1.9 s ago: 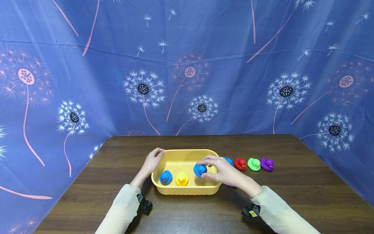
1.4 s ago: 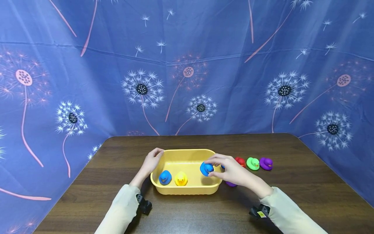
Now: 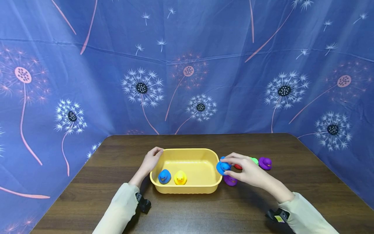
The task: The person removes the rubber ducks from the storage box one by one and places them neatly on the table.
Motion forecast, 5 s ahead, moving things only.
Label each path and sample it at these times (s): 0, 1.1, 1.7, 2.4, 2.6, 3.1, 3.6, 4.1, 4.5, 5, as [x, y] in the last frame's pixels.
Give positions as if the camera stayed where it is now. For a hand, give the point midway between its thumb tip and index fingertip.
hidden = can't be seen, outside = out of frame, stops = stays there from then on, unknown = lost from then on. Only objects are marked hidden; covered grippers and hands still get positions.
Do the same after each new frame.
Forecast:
blue rubber duck: [223, 168] [236, 168] [243, 171] [245, 177] stops
right hand: [226, 170] [242, 170] [249, 173] [249, 178] [249, 180] [249, 180] [249, 180] [249, 179] [248, 175] [241, 172]

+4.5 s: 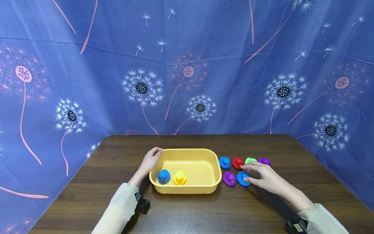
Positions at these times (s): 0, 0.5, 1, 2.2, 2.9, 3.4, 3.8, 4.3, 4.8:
right hand: [247, 175] [240, 172] [227, 169] [197, 174] [185, 176] [180, 177] stops

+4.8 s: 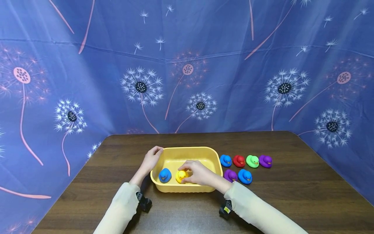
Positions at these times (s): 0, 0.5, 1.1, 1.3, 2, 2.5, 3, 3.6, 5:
yellow rubber duck: [182, 176] [181, 176] [181, 175] [183, 174] [191, 171] [198, 168] [204, 167] [211, 165] [226, 166]
right hand: [183, 178] [182, 177] [182, 176] [183, 175] [192, 173] [199, 170] [207, 168] [214, 166] [231, 167]

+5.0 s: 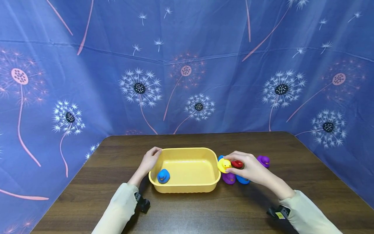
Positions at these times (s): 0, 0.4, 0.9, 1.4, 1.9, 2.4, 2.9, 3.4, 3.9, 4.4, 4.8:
yellow rubber duck: [224, 166] [228, 165] [235, 165] [242, 165] [250, 166] [255, 171] [257, 175] stops
right hand: [229, 167] [233, 167] [241, 167] [250, 166] [258, 167] [263, 172] [265, 177] [264, 179] [264, 178] [263, 173] [257, 167]

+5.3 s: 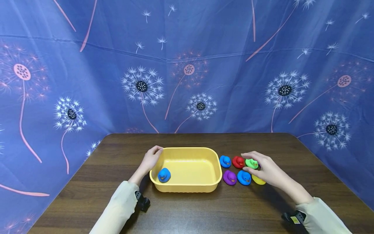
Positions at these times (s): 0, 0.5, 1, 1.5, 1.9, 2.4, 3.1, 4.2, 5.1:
right hand: [247, 164] [237, 163] [226, 161] [214, 160] [207, 162] [197, 164] [184, 169] [166, 173] [165, 176]

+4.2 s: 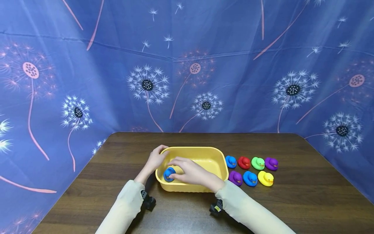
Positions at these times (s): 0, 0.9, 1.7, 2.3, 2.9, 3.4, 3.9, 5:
blue rubber duck: [169, 174] [170, 175] [170, 175] [173, 176] [173, 176] [174, 176] [175, 173] [189, 168]
right hand: [171, 172] [170, 176] [174, 178] [174, 178] [174, 179] [174, 178] [175, 174] [190, 170]

